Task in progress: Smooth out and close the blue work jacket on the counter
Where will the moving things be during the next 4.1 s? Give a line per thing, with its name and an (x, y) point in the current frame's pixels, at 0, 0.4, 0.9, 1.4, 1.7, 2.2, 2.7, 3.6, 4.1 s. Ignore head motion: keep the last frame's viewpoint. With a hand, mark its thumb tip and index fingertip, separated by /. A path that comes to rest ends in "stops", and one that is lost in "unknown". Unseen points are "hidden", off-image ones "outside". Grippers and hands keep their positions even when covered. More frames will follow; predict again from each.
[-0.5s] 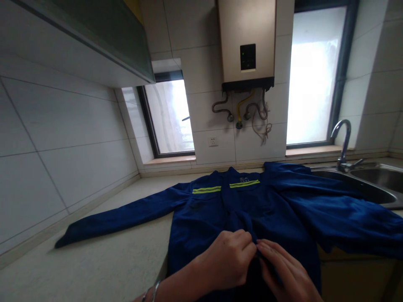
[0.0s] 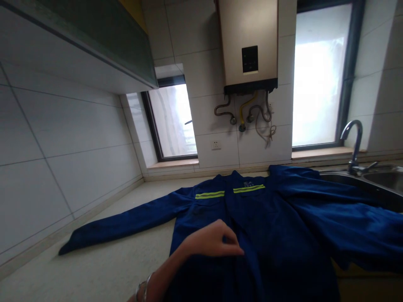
blue work jacket with reflective stripes: (238, 232) (232, 227) (230, 221) stops
left hand: (241, 254)/(239, 256) (219, 194)/(221, 196) (224, 187)/(222, 188) (222, 185)/(222, 185) (223, 183)/(225, 183) (223, 183)/(223, 179) (224, 182)/(224, 179) (225, 183)/(224, 182) (218, 189)/(213, 187)

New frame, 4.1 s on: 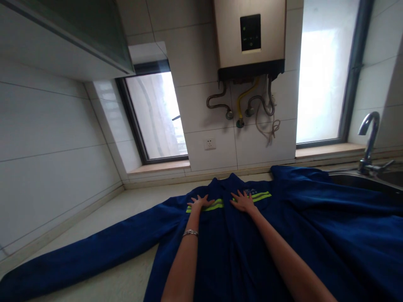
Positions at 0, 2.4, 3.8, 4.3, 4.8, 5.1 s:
blue work jacket with reflective stripes: (229, 241) (241, 266) hidden (240, 273) (238, 266) (236, 259)
left hand: (214, 200)/(208, 196) (232, 215)/(231, 224) unknown
right hand: (232, 200)/(233, 193) outside unknown

